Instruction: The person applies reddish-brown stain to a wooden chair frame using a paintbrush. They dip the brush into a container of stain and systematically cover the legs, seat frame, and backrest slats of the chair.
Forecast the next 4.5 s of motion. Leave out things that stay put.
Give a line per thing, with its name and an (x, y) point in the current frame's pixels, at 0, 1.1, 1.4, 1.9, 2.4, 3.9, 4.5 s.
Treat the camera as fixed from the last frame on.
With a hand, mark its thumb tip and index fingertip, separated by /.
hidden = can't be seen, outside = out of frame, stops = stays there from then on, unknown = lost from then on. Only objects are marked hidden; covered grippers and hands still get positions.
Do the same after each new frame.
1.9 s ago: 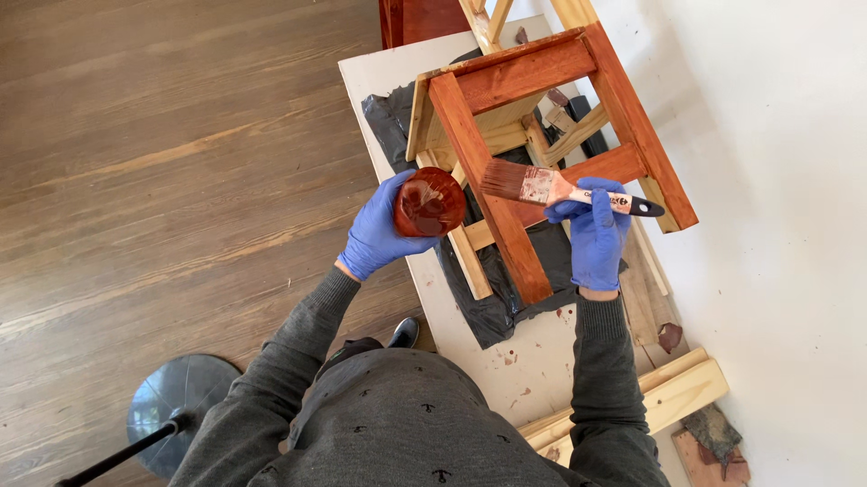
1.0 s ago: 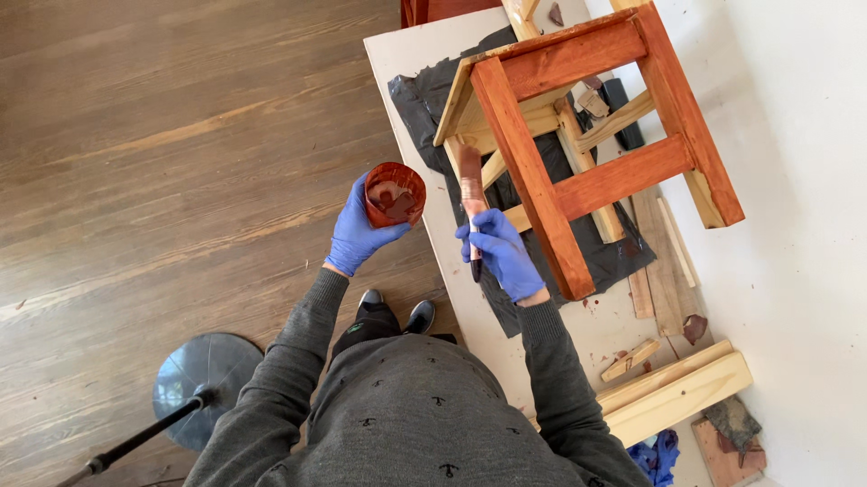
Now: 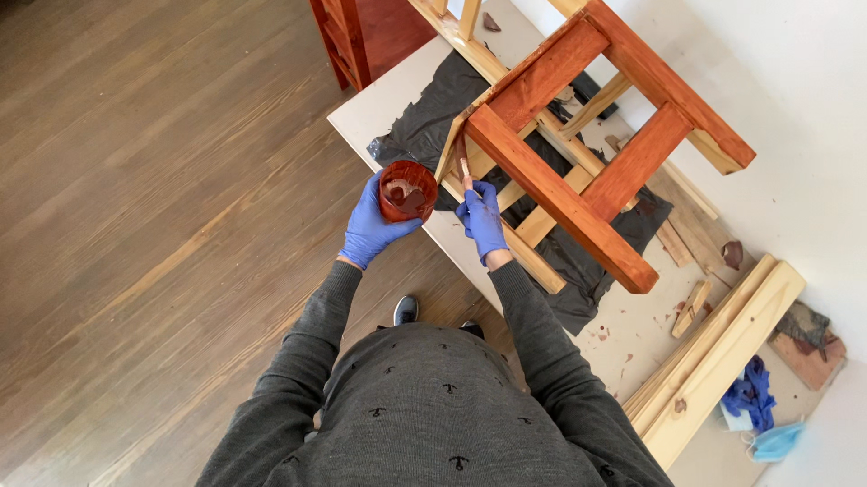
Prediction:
paintbrush with black-tipped handle: (466, 176) (464, 171) (459, 176) (455, 174) (455, 180) (455, 181) (460, 194)
cup of reddish-brown stain: (406, 192) (397, 185) (396, 187) (395, 187) (393, 189) stops
left hand: (423, 229)/(391, 173) (409, 222)/(384, 163) (408, 223)/(384, 165) (406, 222)/(383, 165) (403, 225)/(380, 168) stops
right hand: (466, 176)/(468, 186) (462, 179)/(465, 184) (459, 182)/(462, 185) (456, 183)/(458, 187) (457, 184)/(456, 190) (454, 193)/(458, 188) (461, 208)/(463, 199)

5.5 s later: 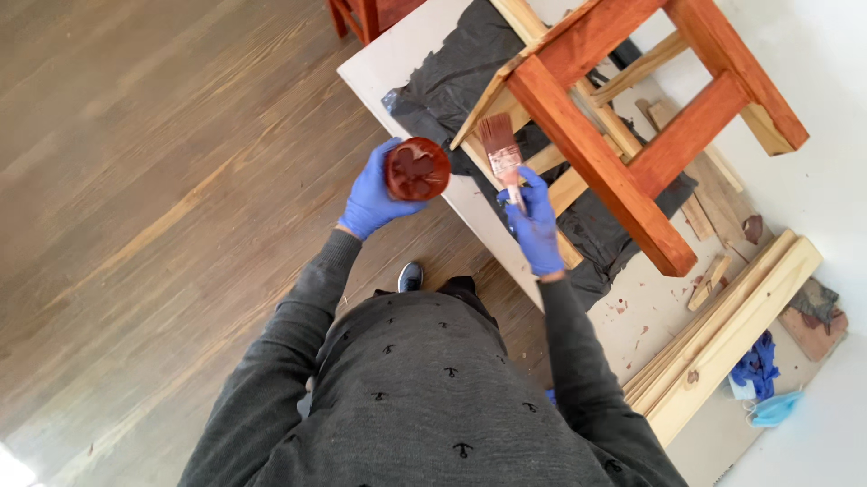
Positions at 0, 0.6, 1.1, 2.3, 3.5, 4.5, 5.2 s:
paintbrush with black-tipped handle: (509, 176) (537, 226) (535, 234) (582, 246) (519, 176) (522, 190) (516, 192)
cup of reddish-brown stain: (416, 170) (432, 184) (453, 208) (507, 230) (460, 172) (474, 175) (475, 178)
left hand: (430, 206)/(400, 142) (450, 225)/(419, 151) (468, 250)/(441, 172) (523, 257)/(492, 194) (467, 204)/(452, 136) (484, 207)/(461, 137) (486, 213)/(464, 142)
right hand: (502, 201)/(517, 169) (563, 250)/(543, 227) (558, 236)/(546, 227) (587, 250)/(577, 248) (528, 189)/(516, 179) (521, 201)/(508, 191) (513, 205)/(500, 193)

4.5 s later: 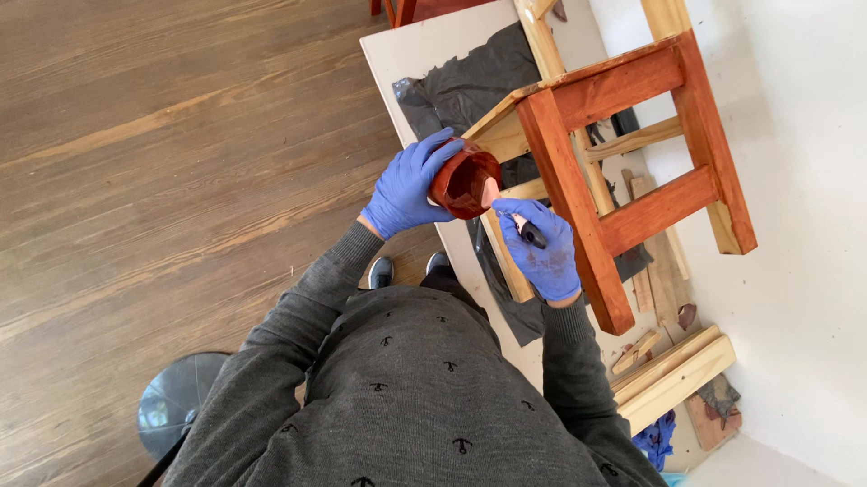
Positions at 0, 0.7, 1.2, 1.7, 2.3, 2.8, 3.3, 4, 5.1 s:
paintbrush with black-tipped handle: (504, 208) (498, 208) (500, 209) (527, 207) (523, 206) (521, 196) (506, 192) (531, 182) (482, 182)
cup of reddish-brown stain: (463, 181) (463, 185) (465, 186) (456, 172) (450, 165) (442, 157) (433, 155) (438, 152) (417, 173)
left hand: (462, 216)/(463, 141) (463, 222)/(464, 146) (465, 225)/(463, 146) (459, 211)/(455, 132) (448, 197)/(449, 121) (444, 192)/(437, 120) (439, 190)/(426, 118) (444, 191)/(427, 121) (424, 207)/(409, 152)
right hand: (500, 219)/(492, 205) (491, 220)/(483, 204) (494, 220)/(492, 202) (546, 222)/(540, 212) (532, 222)/(524, 213) (526, 218)/(523, 205) (512, 211)/(508, 197) (564, 207)/(548, 184) (498, 190)/(487, 180)

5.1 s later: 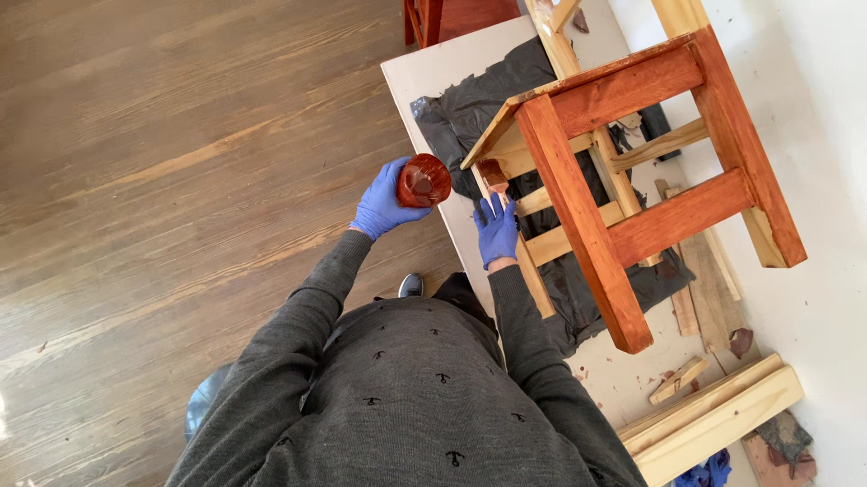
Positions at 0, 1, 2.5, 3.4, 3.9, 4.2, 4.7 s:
paintbrush with black-tipped handle: (499, 192) (495, 188) (511, 183) (508, 183) (483, 183) (491, 183) (503, 194)
cup of reddish-brown stain: (423, 181) (422, 182) (411, 191) (410, 196) (414, 199) (413, 198) (422, 192)
left hand: (430, 215)/(415, 161) (429, 217)/(412, 162) (418, 224)/(400, 174) (416, 230)/(398, 182) (425, 233)/(403, 178) (423, 231)/(402, 179) (433, 226)/(412, 171)
right hand: (515, 200)/(504, 190) (510, 187)/(503, 182) (521, 189)/(520, 182) (524, 193)/(516, 185) (499, 179)/(492, 178) (509, 186)/(492, 181) (520, 198)/(513, 191)

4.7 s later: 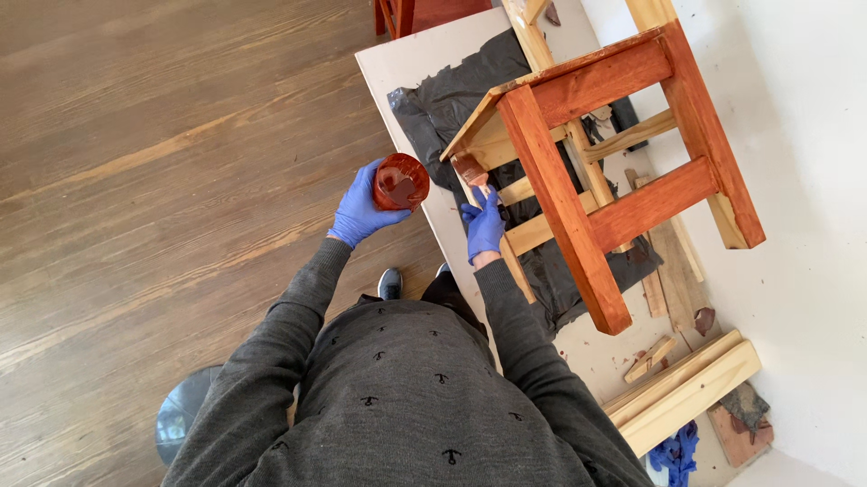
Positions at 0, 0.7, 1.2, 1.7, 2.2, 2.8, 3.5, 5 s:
paintbrush with black-tipped handle: (480, 184) (489, 178) (503, 168) (494, 175) (491, 174) (483, 173) (483, 171) (473, 170)
right hand: (496, 188)/(489, 181) (504, 190)/(498, 177) (517, 191)/(510, 171) (512, 196)/(500, 178) (507, 196)/(495, 174) (501, 190)/(489, 175) (501, 184)/(489, 173) (479, 166)/(478, 164)

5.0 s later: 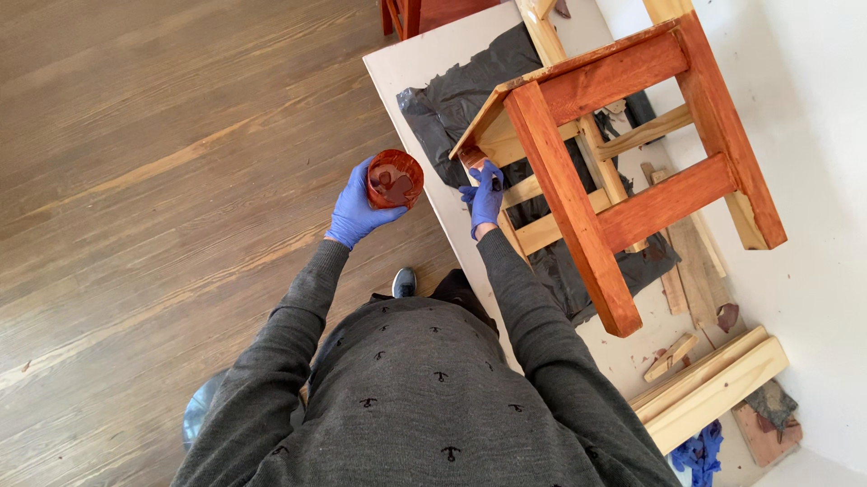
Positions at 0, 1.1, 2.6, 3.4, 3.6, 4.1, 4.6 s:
paintbrush with black-tipped handle: (481, 168) (494, 164) (505, 262) (443, 199) (422, 162) (418, 155) (423, 161)
cup of reddish-brown stain: (394, 180) (405, 173) (423, 224) (410, 158) (400, 143) (400, 132) (415, 148)
left hand: (408, 214)/(380, 159) (418, 207)/(390, 152) (431, 260)/(411, 204) (409, 200)/(411, 126) (393, 188)/(405, 111) (387, 173)/(410, 97) (395, 181)/(428, 122)
right hand: (486, 164)/(486, 162) (506, 173)/(507, 160) (516, 270)/(513, 258) (446, 210)/(443, 195) (414, 168)/(415, 177) (413, 160)/(408, 142) (416, 175)/(414, 150)

